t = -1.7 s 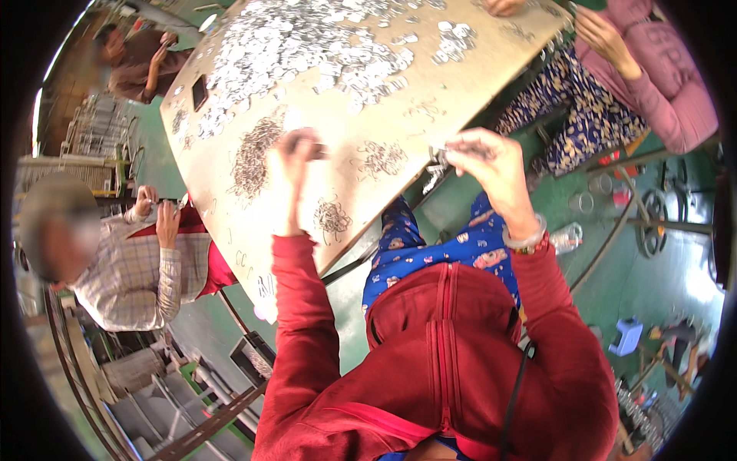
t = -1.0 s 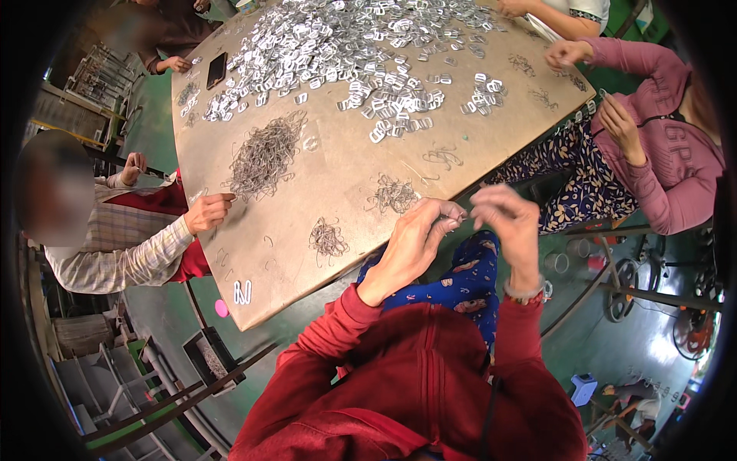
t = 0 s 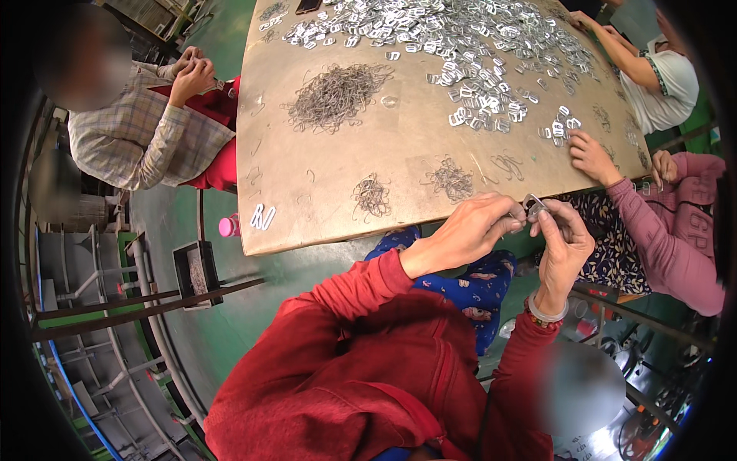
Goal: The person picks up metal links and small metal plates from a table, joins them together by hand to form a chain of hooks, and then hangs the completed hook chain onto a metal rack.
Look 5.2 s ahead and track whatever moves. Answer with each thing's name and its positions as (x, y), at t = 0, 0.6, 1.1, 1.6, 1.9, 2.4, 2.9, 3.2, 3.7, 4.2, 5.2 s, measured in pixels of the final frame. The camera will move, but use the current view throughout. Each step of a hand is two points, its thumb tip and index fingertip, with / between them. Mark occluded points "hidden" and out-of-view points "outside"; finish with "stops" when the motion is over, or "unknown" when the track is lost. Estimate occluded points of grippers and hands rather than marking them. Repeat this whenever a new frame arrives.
chain of metal plates and wire hooks: (531, 210) (497, 217) (509, 236) (503, 241) (501, 241) (499, 248) (496, 252) (489, 242) (505, 241) (505, 236) (521, 235)
left hand: (513, 224)/(516, 215) (355, 118)/(339, 128) (312, 84)/(309, 79) (357, 151)/(356, 146) (354, 125)/(352, 122) (349, 113)/(350, 111) (349, 101)/(350, 95) (480, 187)/(479, 178) (504, 239)/(505, 229) (505, 239)/(505, 231) (511, 237)/(515, 230)
right hand: (538, 213)/(543, 201) (533, 227)/(539, 215) (546, 239)/(554, 228) (543, 242)/(550, 232) (548, 244)/(557, 234) (546, 250)/(553, 241) (538, 253)/(544, 244) (520, 245)/(529, 231) (509, 242)/(514, 234) (511, 242)/(519, 234) (506, 133)/(504, 120)

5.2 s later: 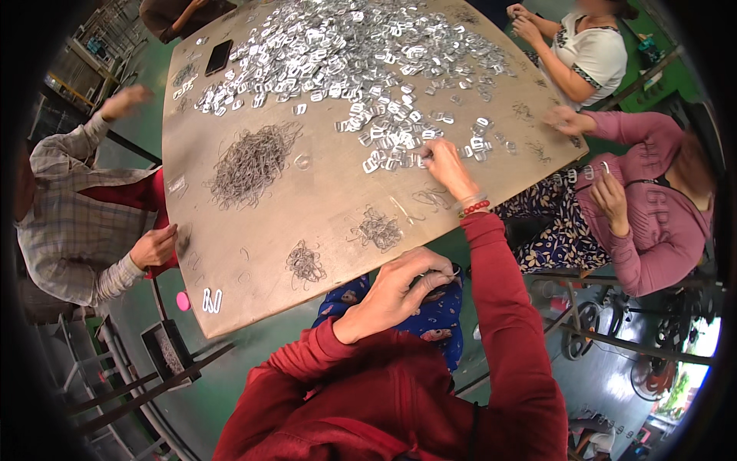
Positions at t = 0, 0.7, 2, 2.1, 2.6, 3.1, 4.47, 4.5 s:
chain of metal plates and wire hooks: (454, 274) (451, 250) (443, 268) (445, 269) (449, 260) (483, 279) hidden hidden
left hand: (444, 278)/(446, 272) (440, 267)/(439, 258) (322, 168)/(321, 162) (385, 203)/(385, 197) (460, 231)/(458, 223) (504, 210)/(502, 203) (479, 306)/(485, 300) (473, 308)/(479, 303)
right hand: (429, 159)/(425, 146) (464, 243)/(466, 229) (465, 252)/(466, 236) (464, 247)/(464, 231) (466, 224)/(465, 212) (515, 238)/(517, 215) (458, 177)/(452, 169) (449, 172)/(446, 164)

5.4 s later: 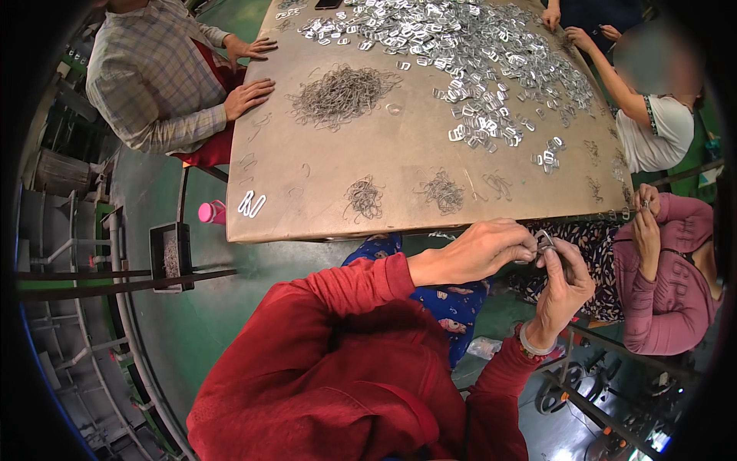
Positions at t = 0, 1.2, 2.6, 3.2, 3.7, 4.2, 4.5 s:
chain of metal plates and wire hooks: (539, 244) (509, 247) outside hidden hidden hidden hidden
left hand: (526, 257)/(529, 248) (366, 99)/(367, 97) (535, 281)/(534, 279) (492, 225)/(497, 227) (494, 226)/(499, 228) (492, 256)/(501, 255) (422, 263)/(414, 244)
right hand: (547, 251)/(554, 240) (517, 246)/(519, 236) unknown

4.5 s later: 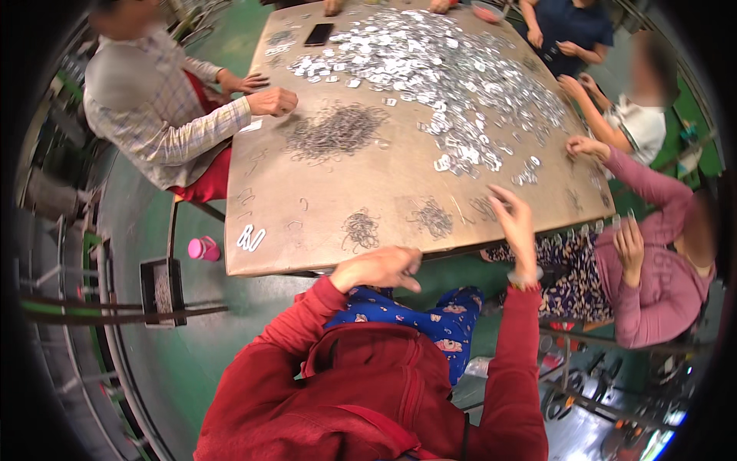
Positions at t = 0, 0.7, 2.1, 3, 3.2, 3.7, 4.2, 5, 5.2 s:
chain of metal plates and wire hooks: hidden hidden (470, 218) (420, 200) (436, 209) (443, 213) (472, 220) (494, 234) (504, 236)
left hand: (418, 288)/(408, 272) (321, 162)/(323, 159) (467, 217)/(463, 214) (425, 203)/(427, 202) (435, 208)/(435, 213) (441, 217)/(444, 211) (461, 226)/(459, 216) (317, 164)/(317, 158) (319, 173)/(319, 168)
right hand: (492, 200)/(490, 186) (460, 158)/(459, 148) (471, 225)/(473, 215) (435, 177)/(432, 172) (429, 168)/(429, 162) (467, 192)/(472, 173) (477, 225)/(480, 210) (501, 235)/(501, 222) (512, 241)/(510, 228)

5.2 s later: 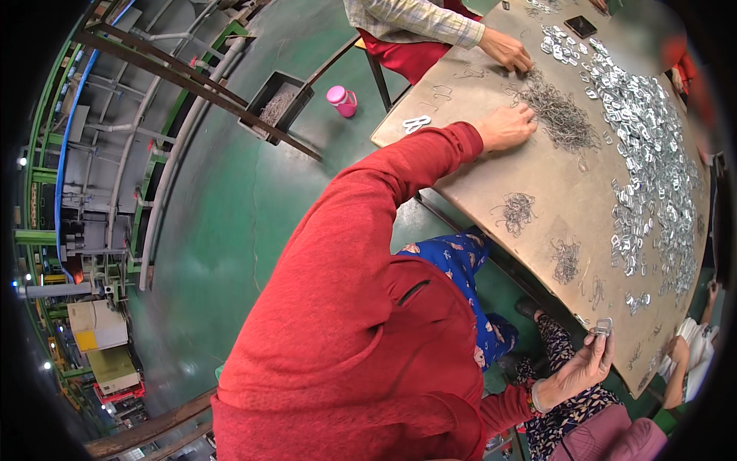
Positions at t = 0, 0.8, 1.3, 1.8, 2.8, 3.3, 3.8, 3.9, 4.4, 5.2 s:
chain of metal plates and wire hooks: (599, 328) (582, 324) (576, 316) (596, 323) (570, 336) (568, 343) (563, 331) (565, 331) (555, 325) (586, 329)
left hand: (528, 135)/(531, 132) (580, 320)/(585, 318) (571, 309)/(575, 307) (585, 321)/(587, 316) (539, 115)/(543, 111) (567, 344)/(572, 338) (562, 327)/(569, 326) (560, 326)/(565, 327) (561, 323)/(563, 321) (575, 325)/(579, 320)
right hand: (600, 338)/(606, 327) (579, 329)/(587, 327) (609, 253)/(615, 258) (596, 331)/(604, 328) (575, 348)/(581, 348) (562, 340)/(569, 341) (583, 339)/(588, 331) (603, 321)/(605, 312) (617, 256)/(624, 243) (588, 337)/(596, 333)

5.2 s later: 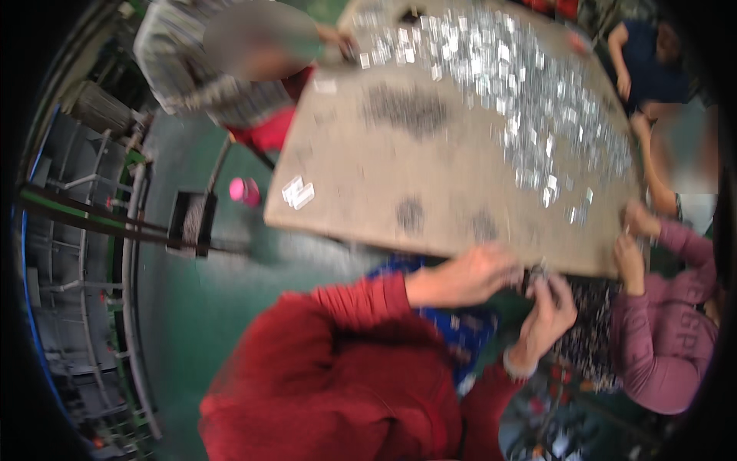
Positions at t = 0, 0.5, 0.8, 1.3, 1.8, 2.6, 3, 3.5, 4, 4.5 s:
chain of metal plates and wire hooks: (530, 278) (503, 286) (504, 289) (523, 292) (516, 295) (528, 304) (536, 285) (548, 272) (519, 274) (520, 287)
small slotted metal plate: hidden hidden hidden hidden hidden hidden (549, 244) (558, 268) (537, 275) (529, 284)
left hand: (514, 282)/(516, 275) (393, 143)/(397, 140) (392, 142)/(394, 139) (514, 290)/(519, 282) (510, 289)/(515, 288) (521, 303)/(525, 300) (528, 288)/(529, 282) (532, 278)/(533, 270) (384, 128)/(388, 124) (449, 183)/(451, 180)
right hand: (537, 282)/(544, 274) (517, 300)/(526, 292) (517, 296)/(526, 291) (519, 301)/(527, 294) (550, 279)/(551, 269) (550, 193)/(550, 183) (554, 249)/(562, 238) (556, 281)/(565, 272) (537, 287)/(546, 280) (530, 293)/(538, 285)

